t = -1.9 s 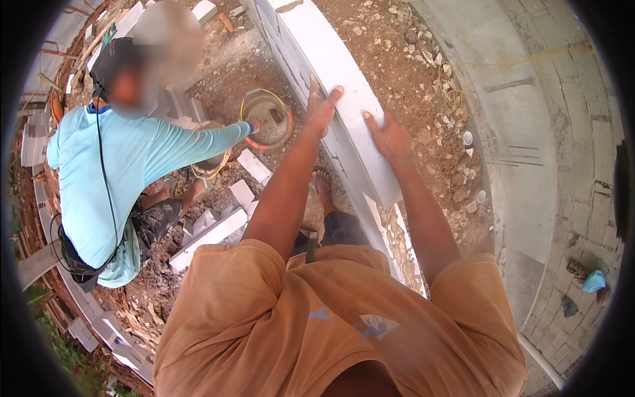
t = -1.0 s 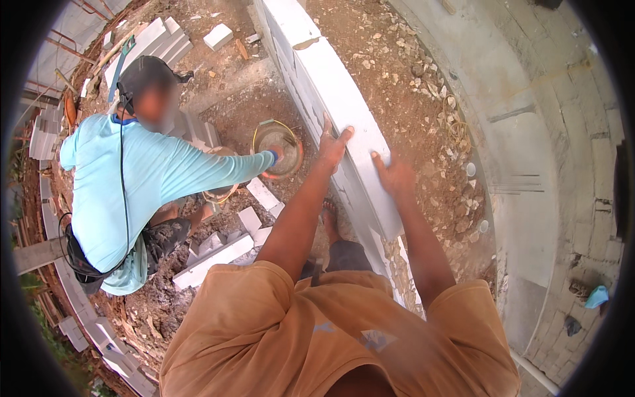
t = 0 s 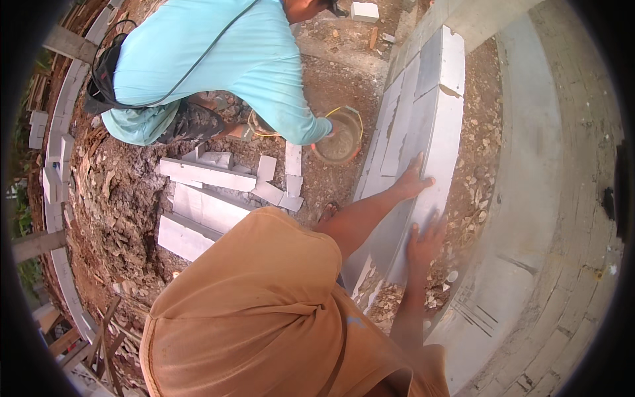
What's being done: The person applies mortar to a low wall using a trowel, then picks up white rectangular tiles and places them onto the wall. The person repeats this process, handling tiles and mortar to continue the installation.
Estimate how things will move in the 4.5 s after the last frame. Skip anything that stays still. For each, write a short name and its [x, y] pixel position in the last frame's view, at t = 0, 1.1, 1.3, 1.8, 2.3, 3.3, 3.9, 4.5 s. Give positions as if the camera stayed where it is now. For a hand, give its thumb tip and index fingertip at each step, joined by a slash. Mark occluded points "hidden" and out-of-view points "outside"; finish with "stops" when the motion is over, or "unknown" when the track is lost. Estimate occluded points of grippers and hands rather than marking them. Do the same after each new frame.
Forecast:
white rectangular block: [189, 238] [189, 238] [194, 233] [183, 224] [188, 252] [164, 251] stops
left hand: [433, 182]/[418, 152] [229, 285]/[241, 286] [226, 286]/[236, 284] [218, 286]/[226, 274] [176, 292]/[194, 287] [143, 240]/[159, 242] [144, 259]/[157, 268] [145, 260]/[163, 269]
right hand: [416, 224]/[438, 212] [252, 251]/[257, 245] [243, 258]/[248, 245] [230, 259]/[237, 241] [188, 283]/[191, 263] [172, 245]/[181, 234] [188, 249]/[189, 229] [187, 258]/[183, 234]

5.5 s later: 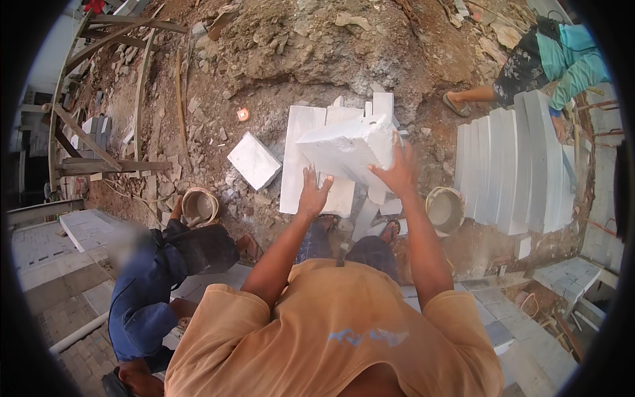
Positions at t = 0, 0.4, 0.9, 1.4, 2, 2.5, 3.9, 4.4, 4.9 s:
white rectangular block: [349, 151] [388, 143] [381, 154] [391, 152] stops
left hand: [331, 177]/[308, 165] [295, 280]/[285, 283] [317, 279]/[309, 288] [327, 297]/[320, 308] [325, 291]/[319, 294] [302, 218]/[302, 223] [413, 226]/[409, 221] [419, 206]/[420, 203] [452, 234]/[447, 230]
right hand: [373, 167]/[398, 135] [436, 143]/[441, 138] [438, 159]/[438, 162] [431, 188]/[435, 183] [433, 251]/[432, 247] [409, 300]/[409, 292] [486, 332]/[489, 326] [454, 361]/[455, 367] [498, 362]/[503, 362]

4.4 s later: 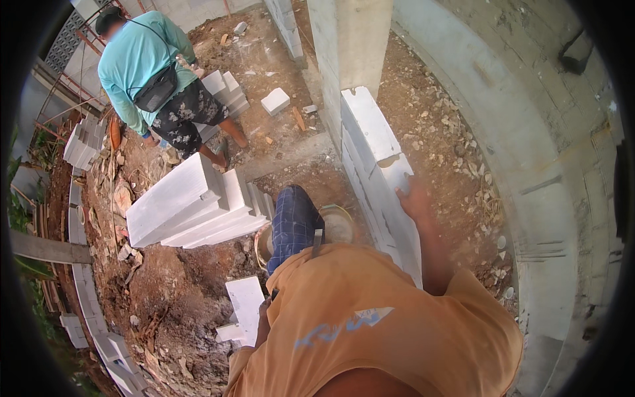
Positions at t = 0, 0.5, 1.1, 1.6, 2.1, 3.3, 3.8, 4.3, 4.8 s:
wooden-handled trowel: hidden hidden hidden [325, 245] [325, 245] [325, 245] [325, 237] [335, 243] [317, 230]
left hand: [274, 303]/[272, 299] [279, 258]/[281, 259] [254, 212]/[257, 212] [259, 153]/[258, 156] [296, 164]/[298, 163] [307, 165]/[323, 165] [296, 161]/[313, 164] [296, 159]/[310, 163] [292, 158]/[306, 160]
right hand: [399, 190]/[408, 176] [364, 135]/[362, 117] [337, 186]/[343, 184] [318, 275]/[315, 277] [346, 285]/[346, 284] [317, 247]/[319, 251] [321, 230]/[319, 240] [330, 242]/[331, 244] [317, 225]/[315, 226]

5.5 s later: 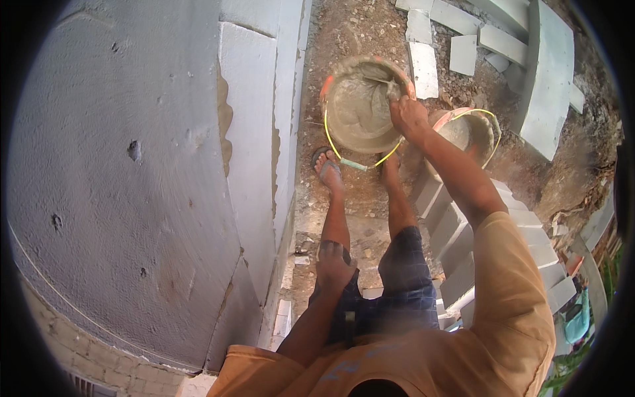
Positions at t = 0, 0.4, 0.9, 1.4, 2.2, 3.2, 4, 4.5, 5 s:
wooden-handled trowel: [391, 91] [364, 135] [368, 118] [367, 114] [371, 127] [390, 119] [390, 114] [369, 122] [369, 123]
right hand: [396, 108]/[397, 106] [364, 137]/[365, 138] [360, 124]/[360, 125] [365, 117]/[361, 118] [375, 129]/[375, 125] [392, 134]/[393, 122] [393, 131]/[394, 120] [377, 135]/[378, 128] [367, 117]/[359, 122]

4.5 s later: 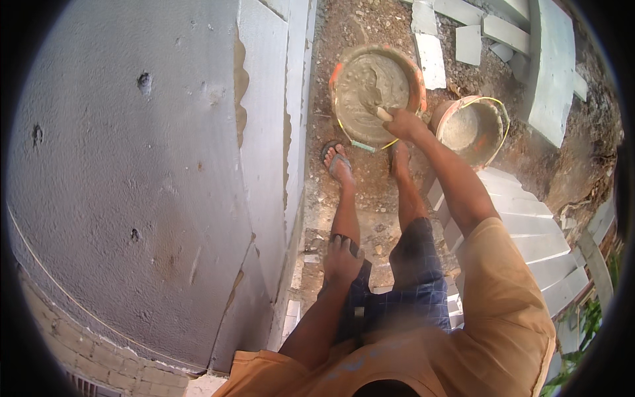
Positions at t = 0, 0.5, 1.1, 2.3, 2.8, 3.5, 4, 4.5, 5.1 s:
wooden-handled trowel: [380, 111] [379, 113] [400, 97] [399, 91] [400, 89] [386, 115] [399, 120] stops
orange water bucket with yellow handle: [470, 132] [470, 132] [470, 132] [470, 132] [470, 132] [470, 132] [467, 136] [467, 118] [469, 96]
right hand: [388, 124]/[389, 117] [377, 107]/[370, 112] [401, 113]/[403, 101] [405, 103]/[405, 100] [412, 98]/[412, 93] [385, 131]/[393, 122] [485, 145]/[488, 149] [481, 145]/[477, 144] [500, 122]/[499, 127]

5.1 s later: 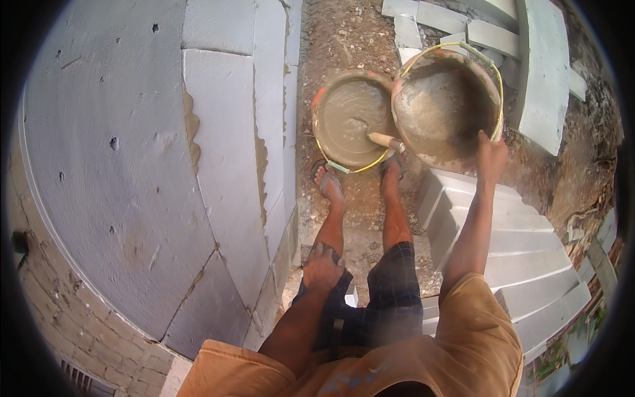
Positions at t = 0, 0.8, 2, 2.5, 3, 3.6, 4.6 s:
wooden-handled trowel: [378, 139] [378, 139] [378, 139] [378, 139] [367, 143] [381, 119] [377, 111]
orange water bucket with yellow handle: [446, 109] [451, 120] [465, 150] stops
right hand: [482, 133]/[482, 138] [478, 155]/[477, 153] [457, 177]/[454, 171] [430, 153]/[448, 149] [373, 156]/[376, 157] [382, 133]/[383, 130] [380, 105]/[374, 106]

